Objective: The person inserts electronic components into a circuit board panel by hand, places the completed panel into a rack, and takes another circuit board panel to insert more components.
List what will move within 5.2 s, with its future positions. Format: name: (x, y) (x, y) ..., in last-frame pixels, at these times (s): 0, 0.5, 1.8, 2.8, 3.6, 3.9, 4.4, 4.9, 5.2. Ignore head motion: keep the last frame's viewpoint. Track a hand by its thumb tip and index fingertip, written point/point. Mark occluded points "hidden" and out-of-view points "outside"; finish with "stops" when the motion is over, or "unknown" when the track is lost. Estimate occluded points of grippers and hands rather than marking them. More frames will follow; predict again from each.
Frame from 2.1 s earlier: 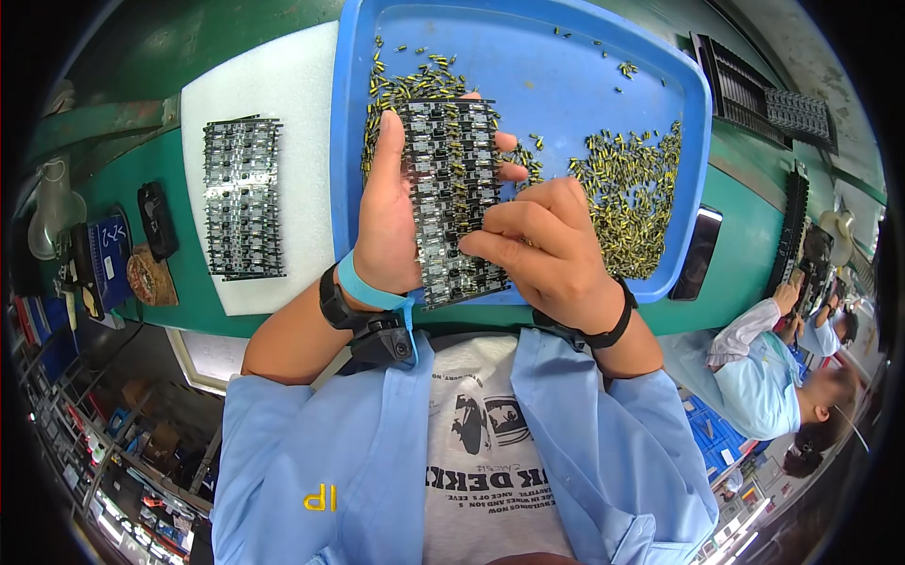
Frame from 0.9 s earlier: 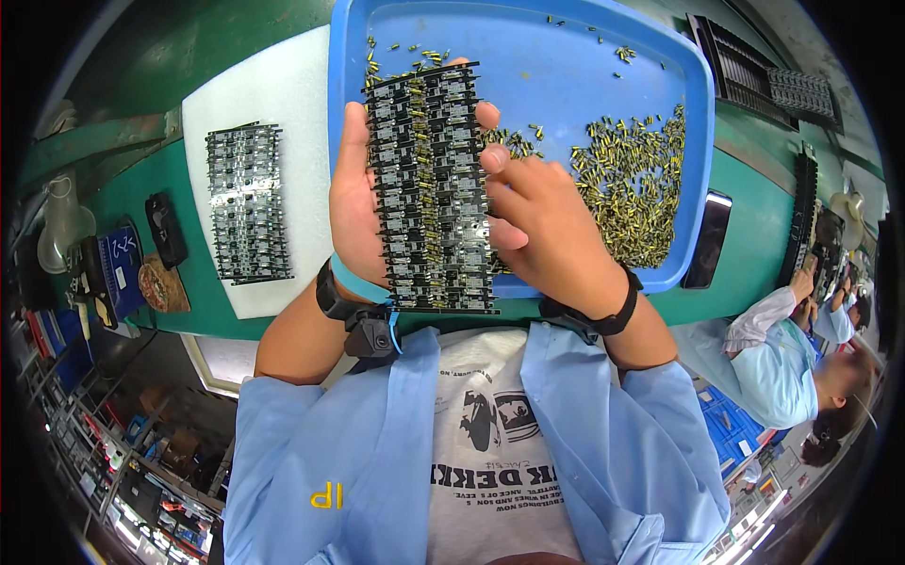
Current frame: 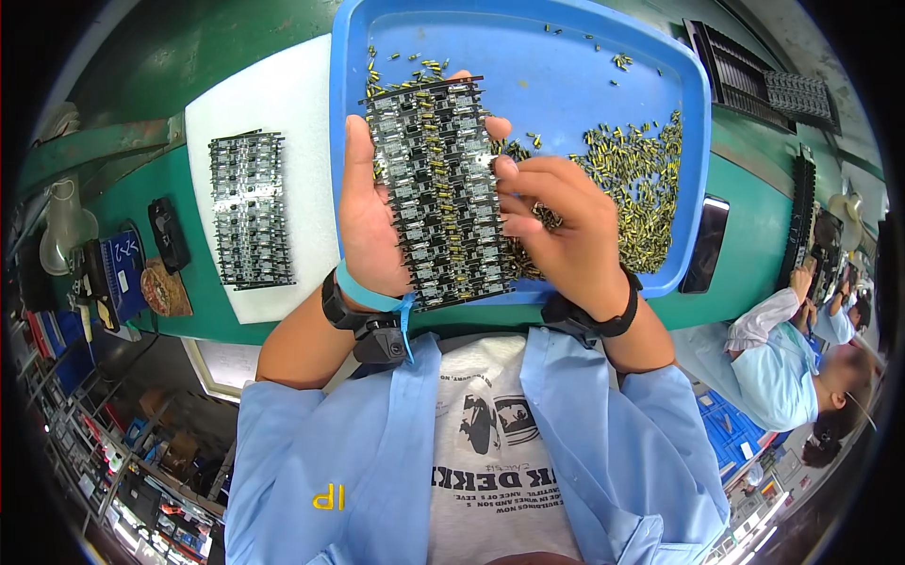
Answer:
left hand: (345, 120)/(462, 83) (345, 121)/(458, 86) (345, 117)/(450, 82) (355, 115)/(467, 87) (358, 113)/(468, 89) (356, 114)/(469, 90) (357, 116)/(470, 90) (364, 111)/(471, 92) (366, 111)/(473, 93)
right hand: (505, 217)/(496, 197) (520, 202)/(519, 186) (487, 257)/(473, 248) (489, 268)/(471, 259) (496, 272)/(469, 255) (499, 271)/(471, 256) (497, 269)/(470, 259) (496, 271)/(466, 260) (505, 276)/(468, 260)

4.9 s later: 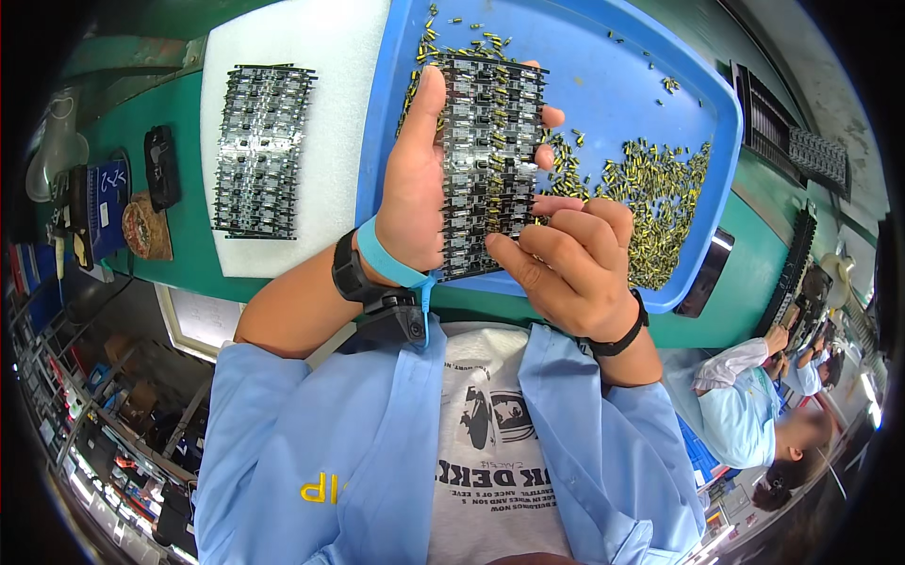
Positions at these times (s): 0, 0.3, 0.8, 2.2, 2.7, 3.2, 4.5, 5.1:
black circuit board panel: (489, 162) (490, 167) (480, 161) (459, 147) (465, 147) (463, 149) (475, 156) (472, 155)
left hand: (420, 66)/(535, 75) (421, 66)/(537, 77) (409, 67)/(524, 66) (368, 67)/(502, 45) (376, 64)/(515, 59) (376, 65)/(521, 67) (388, 66)/(525, 73) unknown
right hand: (516, 260)/(493, 243) (527, 267)/(500, 244) (531, 266)/(497, 241) (557, 197)/(551, 183) (562, 197)/(555, 182) (551, 209)/(544, 195) (535, 214)/(520, 198) (542, 224)/(531, 215)

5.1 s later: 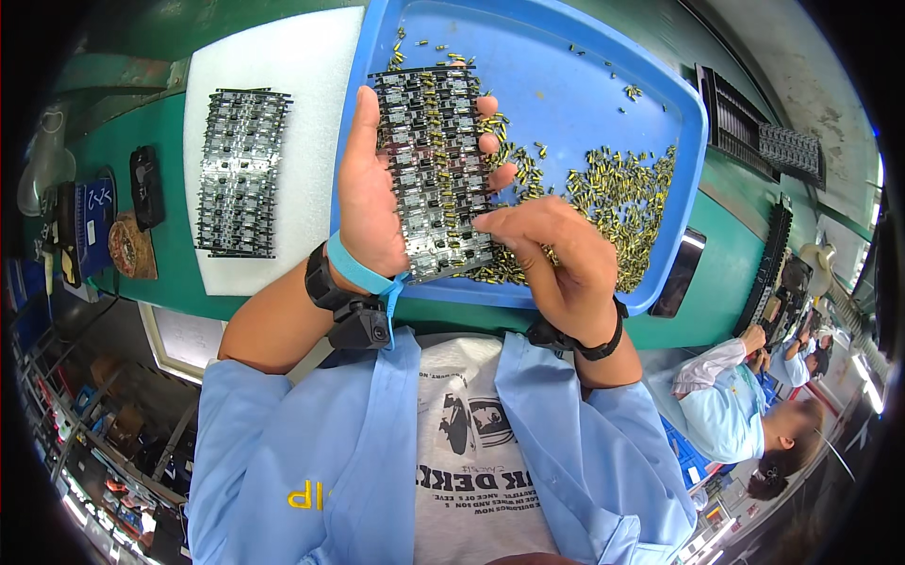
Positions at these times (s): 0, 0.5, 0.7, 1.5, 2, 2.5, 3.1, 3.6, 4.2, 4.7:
right hand: (506, 234)/(494, 226) (476, 252)/(464, 242) stops

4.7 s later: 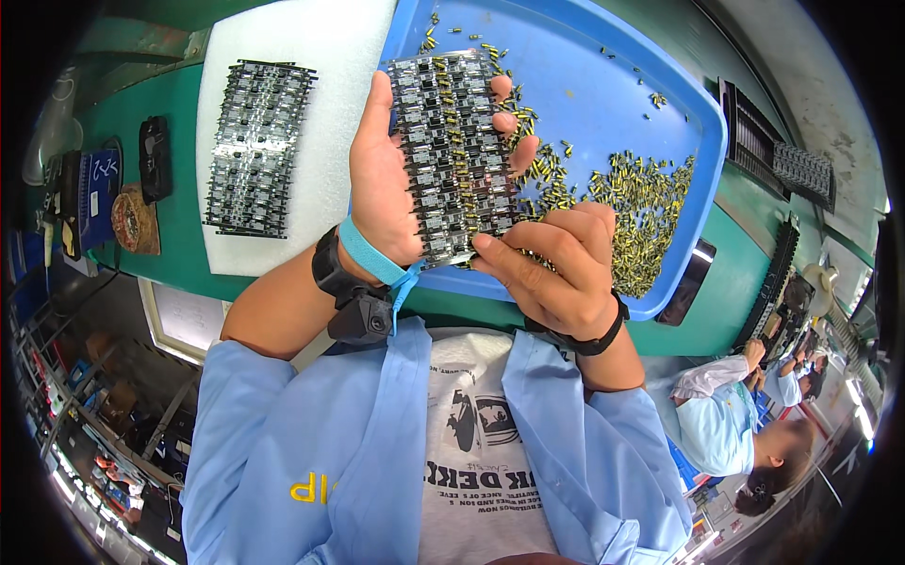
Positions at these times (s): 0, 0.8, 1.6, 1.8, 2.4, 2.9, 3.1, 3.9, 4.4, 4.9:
black circuit board panel: (454, 157) (478, 145) (730, 118) (741, 129) (760, 139) stops
black circuit board panel: (257, 148) (257, 148) (235, 136) (258, 114) (369, 180) (499, 198) (501, 196) (489, 237) (490, 239) (496, 242)
left hand: (386, 74)/(500, 69) (343, 65)/(493, 40) (262, 159)/(208, 116) (273, 148)/(219, 111) (348, 189)/(387, 92) (523, 196)/(540, 151) (530, 173)/(559, 143) (457, 141)/(549, 185) (458, 149)/(548, 199) (464, 148)/(553, 206)
right hand: (485, 269)/(479, 242) (552, 238)/(541, 230) (746, 165)/(740, 168) (749, 167)/(743, 174) (555, 258)/(554, 242) (530, 245)/(530, 235) (531, 245)/(534, 237) (560, 187)/(555, 153) (551, 185)/(550, 173) (554, 185)/(552, 174)

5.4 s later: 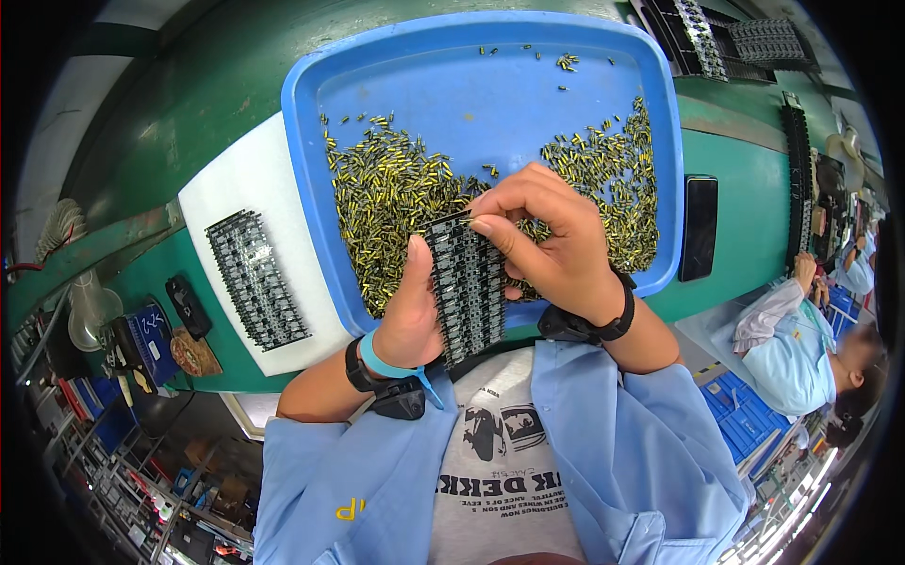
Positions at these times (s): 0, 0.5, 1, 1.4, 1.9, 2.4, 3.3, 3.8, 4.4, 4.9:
black circuit board panel: (467, 287) (467, 286) (467, 286) (469, 286) (470, 290) (468, 295) (442, 291) (439, 283) (448, 287) (458, 294)
left hand: (397, 228)/(505, 236) (399, 229)/(500, 229) (399, 228)/(501, 226) (409, 229)/(491, 201) (417, 229)/(490, 205) (416, 236)/(498, 218) (368, 204)/(476, 180) (352, 211)/(452, 170) (364, 216)/(470, 180) (386, 224)/(485, 199)
right hand: (481, 224)/(482, 214) (482, 227)/(483, 215) (485, 224)/(487, 213) (486, 224)/(489, 217) (487, 228)/(488, 221) (492, 236)/(491, 222) (493, 222)/(490, 214) (509, 200)/(505, 193) (495, 206)/(486, 194) (471, 239)/(462, 229)

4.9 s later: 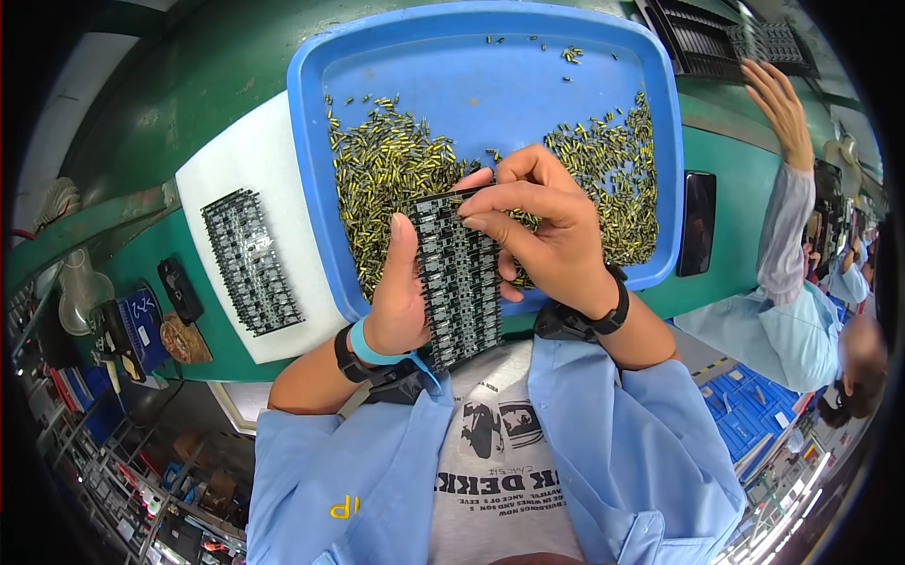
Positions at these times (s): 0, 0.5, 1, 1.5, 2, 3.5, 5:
black circuit board panel: (458, 278) (457, 277) (452, 273) (435, 264) (429, 257) (451, 270) (424, 257)
left hand: (387, 204)/(487, 184) (390, 205)/(484, 177) (372, 201)/(469, 165) (341, 196)/(451, 150) (345, 180)/(438, 144) (380, 195)/(473, 166) (337, 179)/(433, 140)
right hand: (472, 222)/(465, 211) (481, 227)/(467, 212) (483, 236)/(456, 216) (496, 225)/(495, 206) (488, 248)/(487, 232) (471, 235)/(461, 222) (482, 253)/(480, 243)

